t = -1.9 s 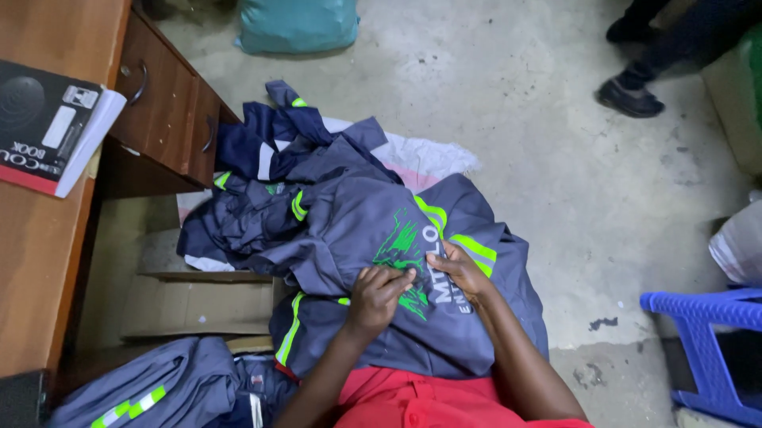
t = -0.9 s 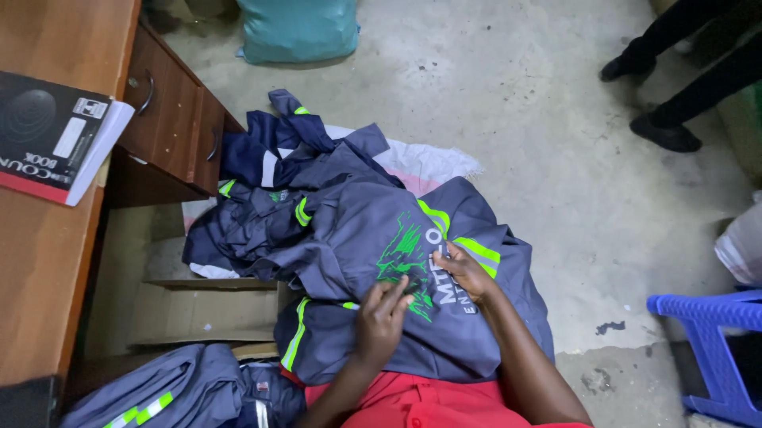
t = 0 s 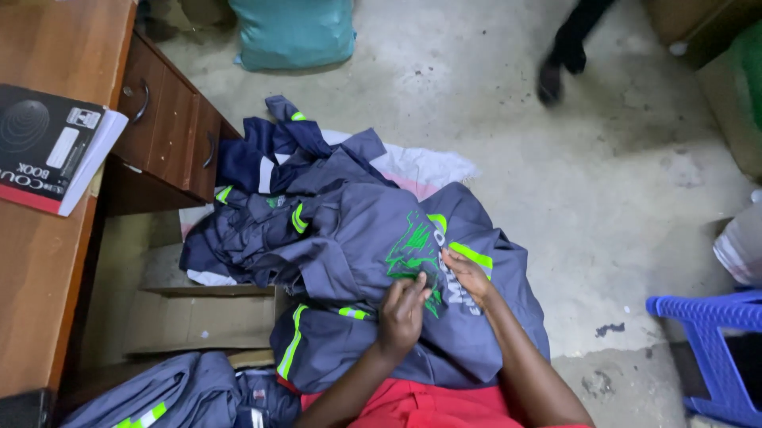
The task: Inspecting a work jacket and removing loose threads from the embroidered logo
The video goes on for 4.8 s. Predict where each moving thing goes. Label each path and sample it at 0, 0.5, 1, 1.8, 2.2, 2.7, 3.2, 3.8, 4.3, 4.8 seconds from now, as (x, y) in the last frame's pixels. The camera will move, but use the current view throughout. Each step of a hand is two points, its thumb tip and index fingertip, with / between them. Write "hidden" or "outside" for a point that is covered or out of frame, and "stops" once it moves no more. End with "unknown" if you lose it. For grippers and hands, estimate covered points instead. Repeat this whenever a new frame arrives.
small thread snips: (421, 287) (417, 287) (404, 275) (413, 289) (414, 289) (410, 289) (413, 290) (359, 272) (350, 276) (377, 290)
left hand: (426, 293)/(426, 274) (428, 291)/(424, 273) (410, 286)/(405, 267) (419, 298)/(416, 280) (418, 298)/(417, 282) (413, 295)/(415, 283) (417, 296)/(418, 282) (365, 278)/(362, 257) (357, 286)/(351, 262) (424, 332)/(430, 309)
right hand: (444, 256)/(433, 254) (448, 248)/(444, 246) (432, 275)/(453, 249) (428, 273)/(430, 272) (428, 277)/(429, 277) (433, 269)/(433, 270) (435, 269)/(436, 271) (407, 275)/(423, 273) (403, 278)/(409, 254) (429, 262)/(425, 271)

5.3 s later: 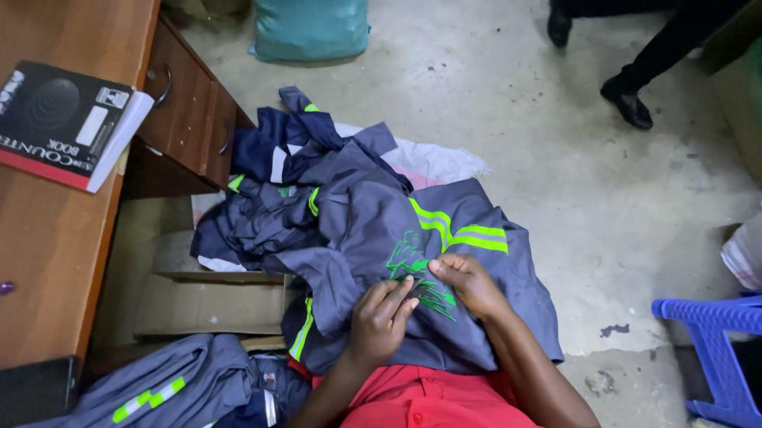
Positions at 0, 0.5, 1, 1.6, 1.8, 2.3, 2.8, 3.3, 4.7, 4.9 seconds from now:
small thread snips: (410, 292) (411, 295) (420, 293) (408, 293) (409, 289) (410, 288) (406, 286) (396, 283) stops
left hand: (413, 302)/(411, 279) (416, 303)/(414, 281) (424, 301)/(424, 281) (410, 302)/(411, 281) (411, 298)/(412, 276) (408, 296)/(412, 276) (407, 294)/(408, 272) (398, 292)/(396, 270) stops
right hand: (434, 266)/(439, 282) (433, 268)/(427, 276) (433, 269)/(424, 277) (434, 272)/(429, 278) (431, 270)/(427, 279) (432, 268)/(429, 283) (430, 266)/(424, 276) (429, 270)/(416, 267) (428, 278)/(408, 271) (429, 282)/(409, 274)

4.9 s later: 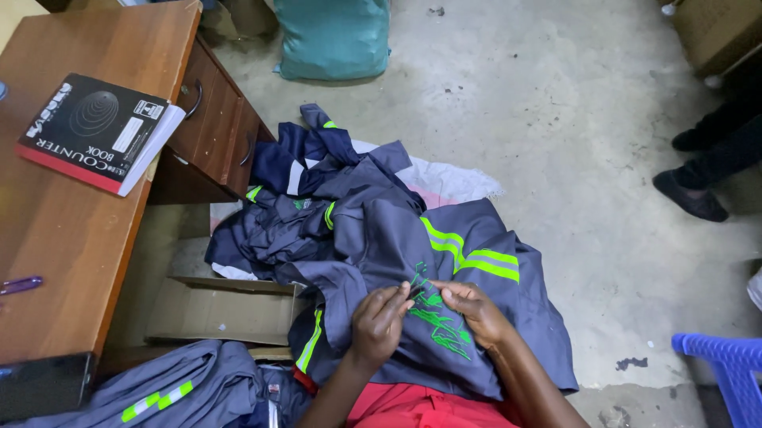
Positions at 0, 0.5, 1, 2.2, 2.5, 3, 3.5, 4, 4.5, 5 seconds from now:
left hand: (406, 302)/(408, 283) (407, 307)/(404, 286) (411, 313)/(408, 291) (422, 314)/(417, 288) (425, 313)/(420, 287) (420, 308)/(416, 286) (409, 298)/(405, 274) (402, 308)/(407, 284) (409, 306)/(413, 284) (410, 298)/(415, 287)
right hand: (442, 296)/(423, 287) (442, 295)/(425, 284) (435, 275)/(442, 291) (434, 271)/(442, 285) (434, 270)/(443, 285) (434, 272)/(441, 288) (432, 284)/(430, 292) (438, 289)/(438, 294) (441, 289)/(442, 292) (435, 293)/(442, 299)

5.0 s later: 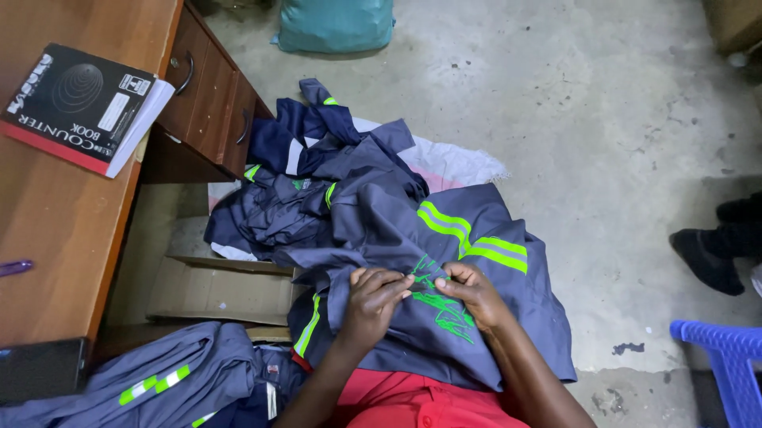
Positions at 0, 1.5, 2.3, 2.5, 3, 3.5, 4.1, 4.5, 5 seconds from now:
small thread snips: (408, 287) (411, 289) (410, 287) (411, 286) (408, 286) (410, 281) (427, 315) (439, 306) (439, 314)
left hand: (411, 291)/(417, 279) (416, 300)/(412, 276) (417, 297)/(412, 273) (419, 293)/(411, 271) (413, 292)/(410, 271) (417, 286)/(412, 265) (432, 324)/(432, 301) (438, 316)/(444, 291) (438, 324)/(445, 302)
right hand: (437, 285)/(443, 291) (443, 288)/(447, 285) (444, 286)/(447, 283) (442, 287)/(446, 281) (444, 287)/(449, 284) (446, 284)/(450, 282) (458, 279)/(453, 287) (452, 280)/(455, 288) (456, 270)/(453, 279)

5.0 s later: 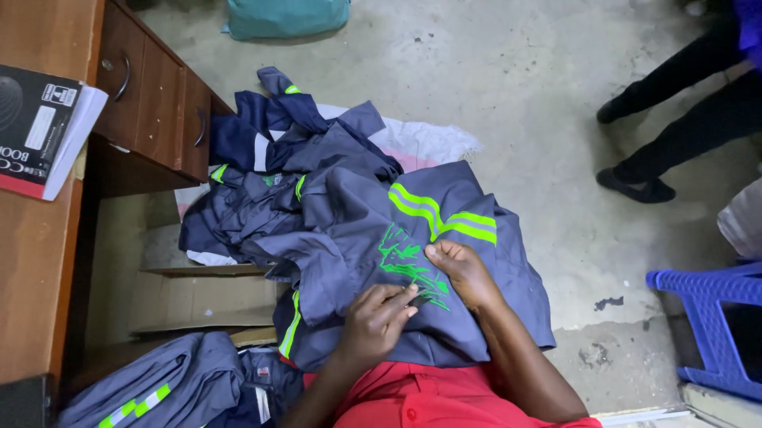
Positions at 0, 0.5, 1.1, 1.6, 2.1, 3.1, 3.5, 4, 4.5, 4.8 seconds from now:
small thread snips: (412, 301) (440, 316) (436, 309) (436, 306) (432, 310) (423, 304) (435, 312) (420, 312) (423, 322) (422, 319)
left hand: (413, 311)/(417, 289) (439, 326)/(443, 305) (433, 319)/(436, 297) (432, 318)/(435, 297) (433, 319)/(438, 297) (425, 312)/(428, 288) (434, 305)/(446, 289) (415, 307)/(435, 299) (423, 311)/(426, 305) (424, 314)/(444, 295)

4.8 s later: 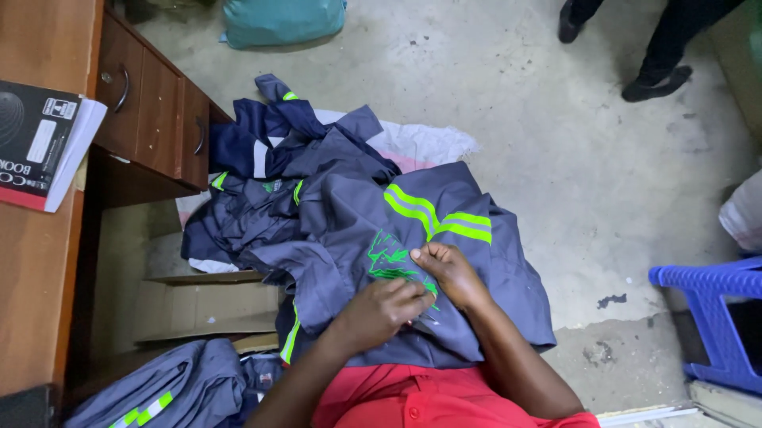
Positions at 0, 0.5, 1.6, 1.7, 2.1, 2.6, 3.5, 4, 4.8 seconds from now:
small thread snips: (412, 321) (375, 288) (410, 300) (412, 300) (398, 310) (396, 304) (388, 295) (396, 286) (397, 281)
left hand: (414, 315)/(433, 296) (384, 298)/(385, 264) (409, 312)/(411, 285) (408, 316)/(413, 286) (412, 315)/(407, 280) (410, 300)/(411, 295) (388, 312)/(413, 290) (406, 306)/(417, 283) (403, 302)/(413, 287)
right hand: (417, 255)/(421, 269) (424, 274)/(421, 282) (421, 272)/(441, 291) (420, 271)/(440, 292) (421, 271)/(430, 289) (419, 273)/(432, 289) (430, 273)/(425, 279) (422, 286)/(422, 279) (422, 284)/(423, 281)

